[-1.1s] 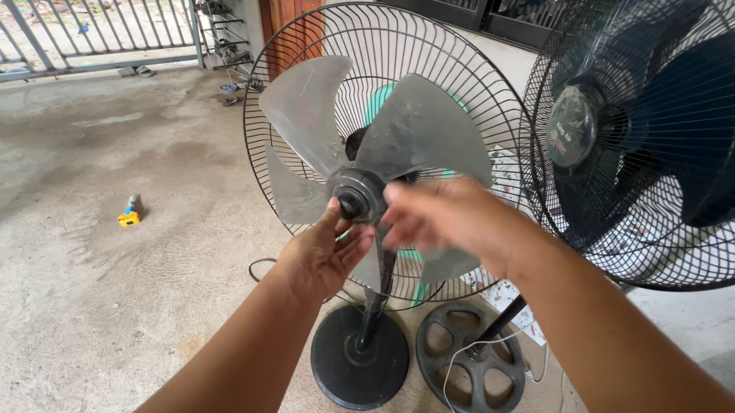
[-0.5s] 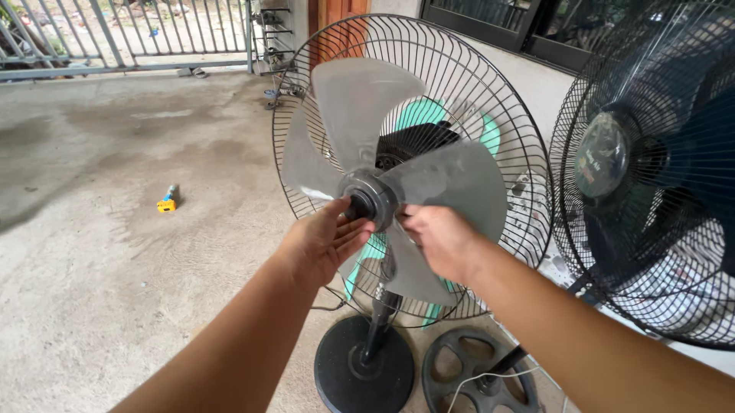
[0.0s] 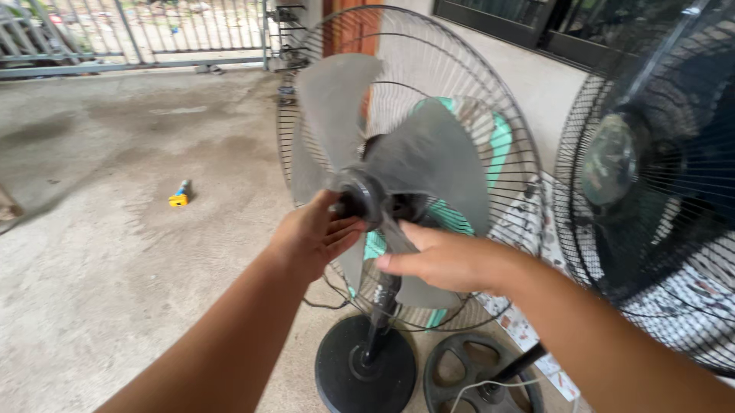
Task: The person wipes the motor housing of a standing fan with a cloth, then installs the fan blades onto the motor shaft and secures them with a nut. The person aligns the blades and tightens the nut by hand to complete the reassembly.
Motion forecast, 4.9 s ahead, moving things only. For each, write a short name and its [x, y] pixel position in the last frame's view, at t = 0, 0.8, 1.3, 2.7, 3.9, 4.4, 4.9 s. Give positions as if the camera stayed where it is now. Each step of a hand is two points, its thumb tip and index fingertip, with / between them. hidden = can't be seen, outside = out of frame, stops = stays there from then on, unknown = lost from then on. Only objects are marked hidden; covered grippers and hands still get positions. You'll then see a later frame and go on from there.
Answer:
gray translucent fan blade assembly: [365, 193] [369, 199] [363, 193] [371, 197] [379, 201] stops
black standing fan with open wire guard: [396, 184] [410, 193] [415, 183] [426, 174] stops
left hand: [334, 193]/[352, 212] [348, 198]/[358, 214] [348, 212]/[344, 197] [363, 221]/[351, 204] [350, 197]/[351, 218] [344, 202]/[351, 226] [351, 209]/[337, 201]
right hand: [382, 245]/[403, 225] [442, 108]/[433, 126] [437, 121]/[429, 138] [472, 111]/[474, 126] [457, 208]/[433, 190] stops

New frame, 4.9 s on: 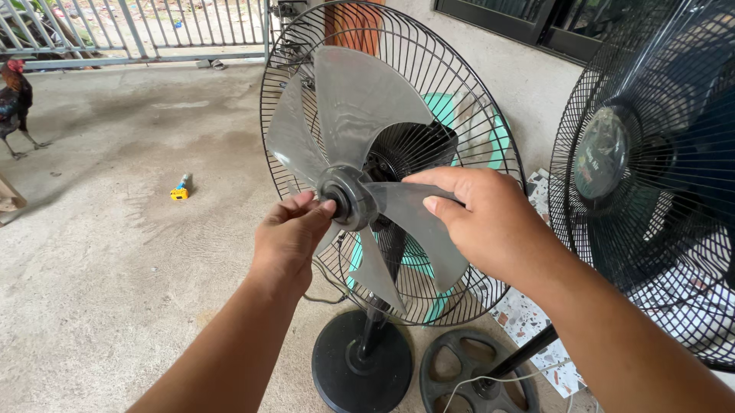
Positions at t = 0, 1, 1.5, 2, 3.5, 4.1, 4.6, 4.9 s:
left hand: [329, 205]/[316, 196] [328, 181]/[339, 231] [340, 202]/[327, 212] [345, 206]/[328, 205] [336, 189]/[336, 221] [335, 191]/[344, 228] [342, 207]/[327, 221] [336, 193]/[342, 229]

